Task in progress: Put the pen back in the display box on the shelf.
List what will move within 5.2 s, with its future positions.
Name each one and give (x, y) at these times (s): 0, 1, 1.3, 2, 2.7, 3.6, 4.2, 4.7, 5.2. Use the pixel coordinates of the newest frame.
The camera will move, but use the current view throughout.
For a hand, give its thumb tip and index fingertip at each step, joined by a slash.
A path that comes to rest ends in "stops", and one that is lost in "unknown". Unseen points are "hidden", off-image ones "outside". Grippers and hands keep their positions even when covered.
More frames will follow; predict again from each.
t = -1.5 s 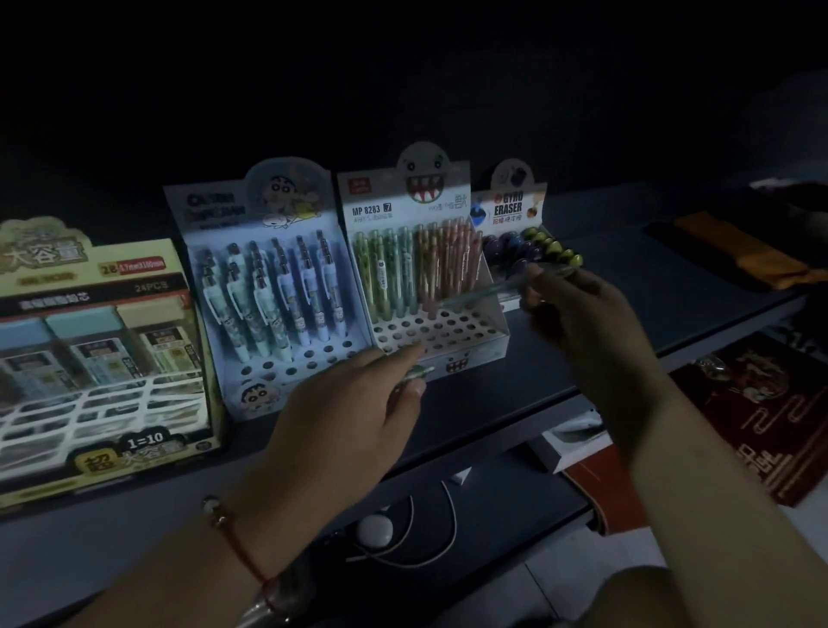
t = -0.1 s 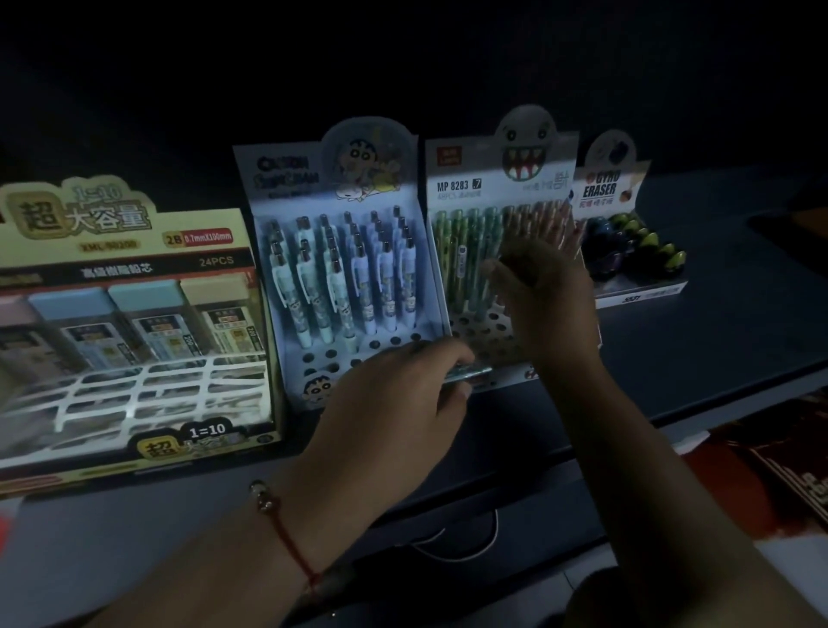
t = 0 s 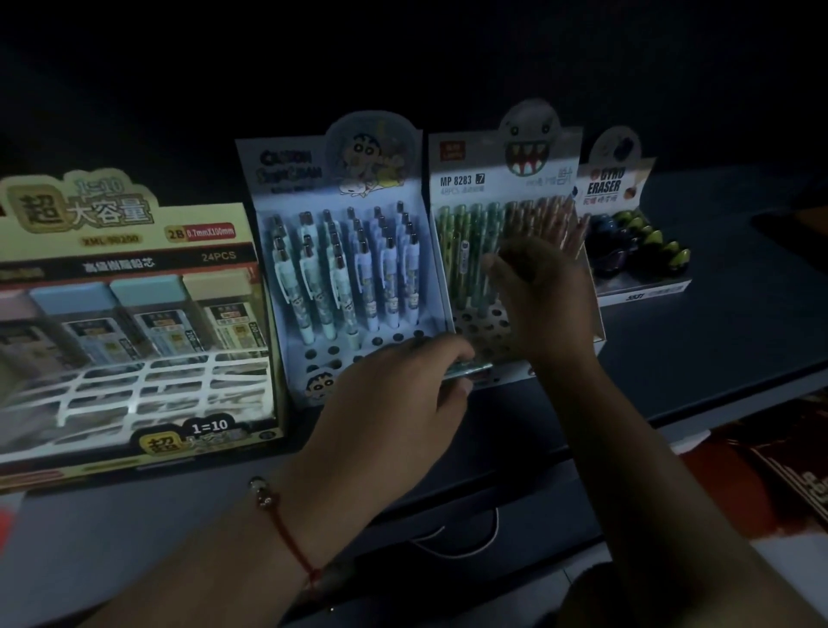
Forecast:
light blue mechanical pencil: (461, 370) (460, 362) (524, 352) (573, 279) (507, 272) hidden hidden hidden hidden
left hand: (475, 375)/(480, 345) (486, 369)/(490, 337) (511, 393)/(507, 344) (506, 447)/(501, 370) (513, 449)/(508, 374) (553, 458)/(543, 377) outside outside outside
right hand: (489, 256)/(490, 263) (478, 361)/(471, 364) (580, 296)/(571, 313) (609, 260)/(593, 263) (510, 248)/(508, 275) (555, 346)/(555, 315) outside outside outside

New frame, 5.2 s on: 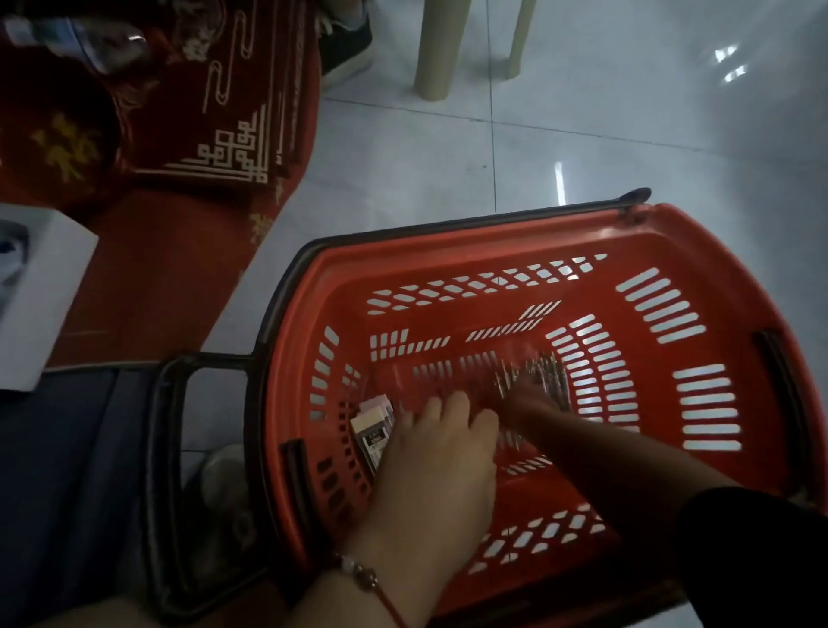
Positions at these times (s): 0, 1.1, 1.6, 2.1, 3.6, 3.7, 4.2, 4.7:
bunch of pastel mechanical pencils: (528, 381) (468, 520) (183, 587) hidden hidden hidden hidden hidden
pink mechanical pencil: hidden (507, 536) (311, 624) hidden hidden hidden hidden hidden
left hand: (497, 437)/(501, 390) (481, 396)/(466, 425) (125, 439)/(220, 462) unknown
right hand: (503, 395)/(520, 389) (425, 477)/(390, 506) outside unknown

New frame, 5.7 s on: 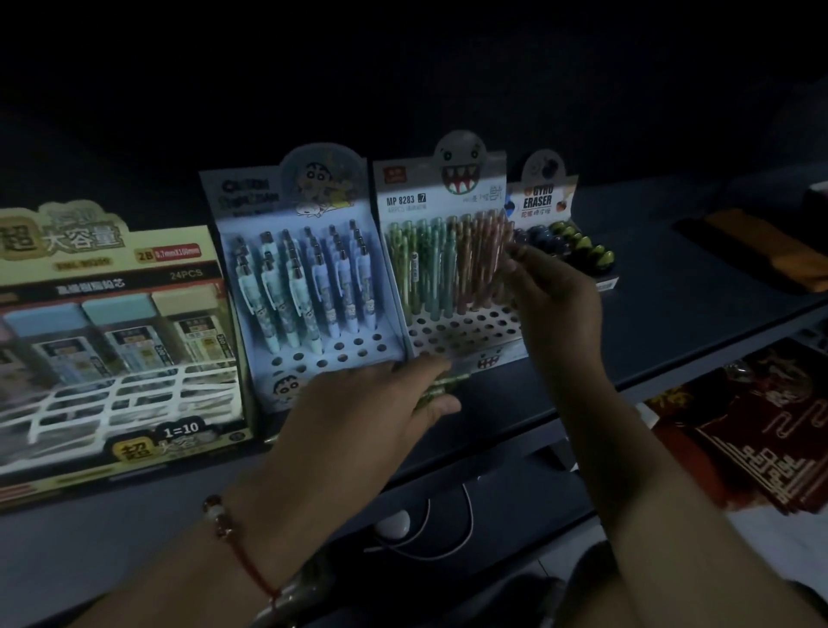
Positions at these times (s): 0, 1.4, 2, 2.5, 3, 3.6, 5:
bunch of pastel mechanical pencils: (433, 390) (409, 375) (438, 381) hidden hidden hidden hidden
green mechanical pencil: hidden hidden hidden (504, 346) (516, 307) (477, 304) (419, 291)
green mechanical pencil: hidden hidden hidden (412, 380) (414, 379) (396, 376) (384, 366)
left hand: (464, 399)/(451, 364) (438, 385)/(420, 340) (460, 396)/(450, 330) (451, 380)/(427, 344) (443, 380)/(423, 372) (426, 377)/(413, 361) (383, 367)/(402, 333)
right hand: (511, 262)/(503, 250) (430, 352)/(428, 392) (457, 368)/(453, 377) (531, 309)/(528, 314) (514, 286)/(490, 285) (471, 267)/(473, 254) (420, 287)/(430, 285)

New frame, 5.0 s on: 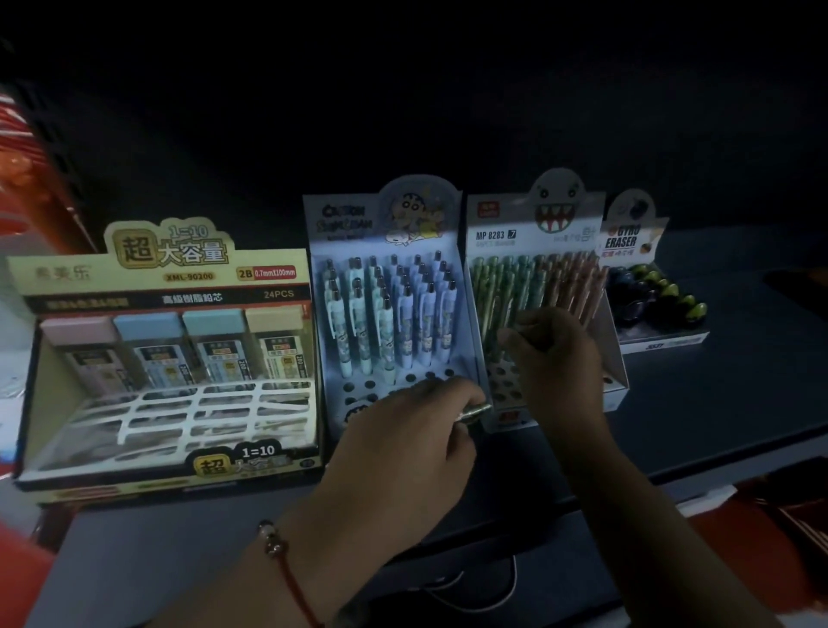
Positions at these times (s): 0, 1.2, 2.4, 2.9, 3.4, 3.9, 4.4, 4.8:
green mechanical pencil: (471, 413) (548, 389) (500, 335) (498, 342) hidden hidden hidden hidden
left hand: (471, 414)/(492, 379) (504, 429)/(516, 396) (503, 437)/(503, 398) (503, 444)/(499, 407) (756, 554)/(724, 542) unknown
right hand: (502, 326)/(514, 326) (607, 348)/(594, 355) (502, 318)/(502, 330) (507, 342)/(505, 329) (744, 515)/(730, 479) outside outside outside

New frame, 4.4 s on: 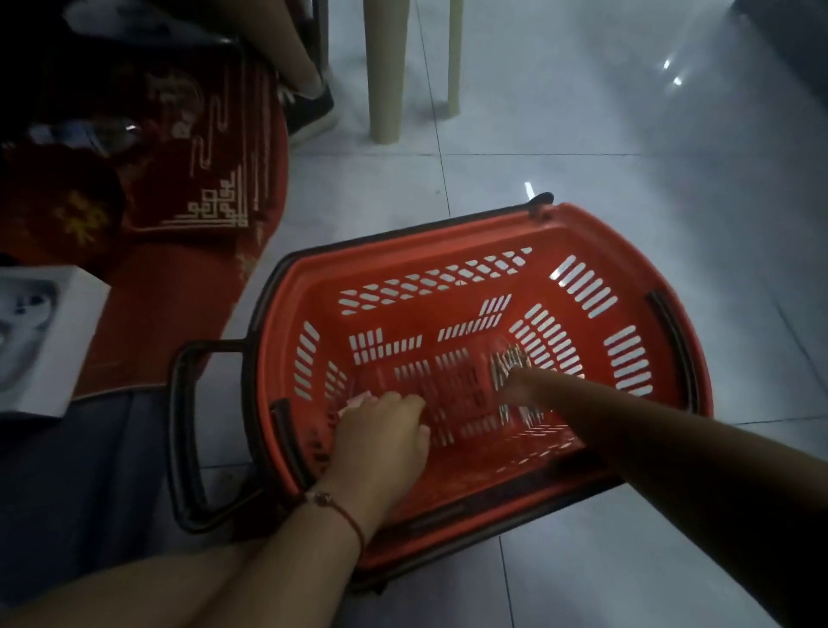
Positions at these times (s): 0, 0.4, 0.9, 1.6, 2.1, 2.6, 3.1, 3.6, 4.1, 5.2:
bunch of pastel mechanical pencils: (511, 373) (510, 368) (512, 374) (452, 392) (381, 389) outside hidden hidden hidden hidden
pink mechanical pencil: hidden hidden hidden hidden (476, 431) outside hidden hidden hidden hidden
left hand: (430, 422)/(424, 407) (460, 407)/(458, 398) (451, 407)/(450, 395) (441, 350)/(422, 351) (388, 328)/(401, 338) unknown
right hand: (497, 400)/(503, 399) (483, 405)/(496, 401) (486, 391)/(498, 383) (437, 387)/(422, 392) (424, 401)/(380, 396) outside unknown

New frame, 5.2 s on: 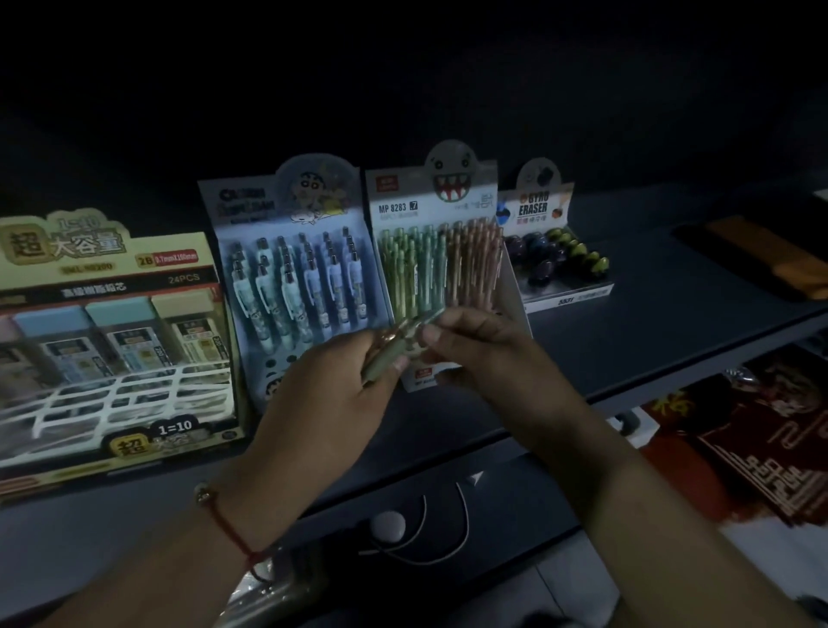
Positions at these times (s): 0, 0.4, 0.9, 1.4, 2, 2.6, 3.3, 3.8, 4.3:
bunch of pastel mechanical pencils: (386, 356) (389, 367) (426, 398) (419, 402) (410, 396) (399, 395) (396, 382) (443, 408) (442, 415)
light blue mechanical pencil: (417, 326) (466, 326) (484, 323) (482, 282) (438, 282) (429, 298) stops
pink mechanical pencil: hidden hidden hidden hidden (422, 381) (412, 377) (408, 367) (452, 395) (474, 379)
left hand: (408, 354)/(394, 381) (405, 367)/(392, 385) (446, 401)/(422, 411) (438, 399)/(423, 397) (424, 395)/(415, 387) (414, 389)/(407, 381) (415, 378)/(419, 315) (420, 429)/(449, 330) (410, 442)/(443, 349)
right hand: (422, 329)/(420, 338) (512, 291)/(517, 305) (517, 287)/(505, 295) (488, 263)/(487, 274) (437, 258)/(458, 296) (425, 282)/(436, 295) (440, 292)/(449, 304) (460, 384)/(432, 383) (511, 360)/(496, 369)

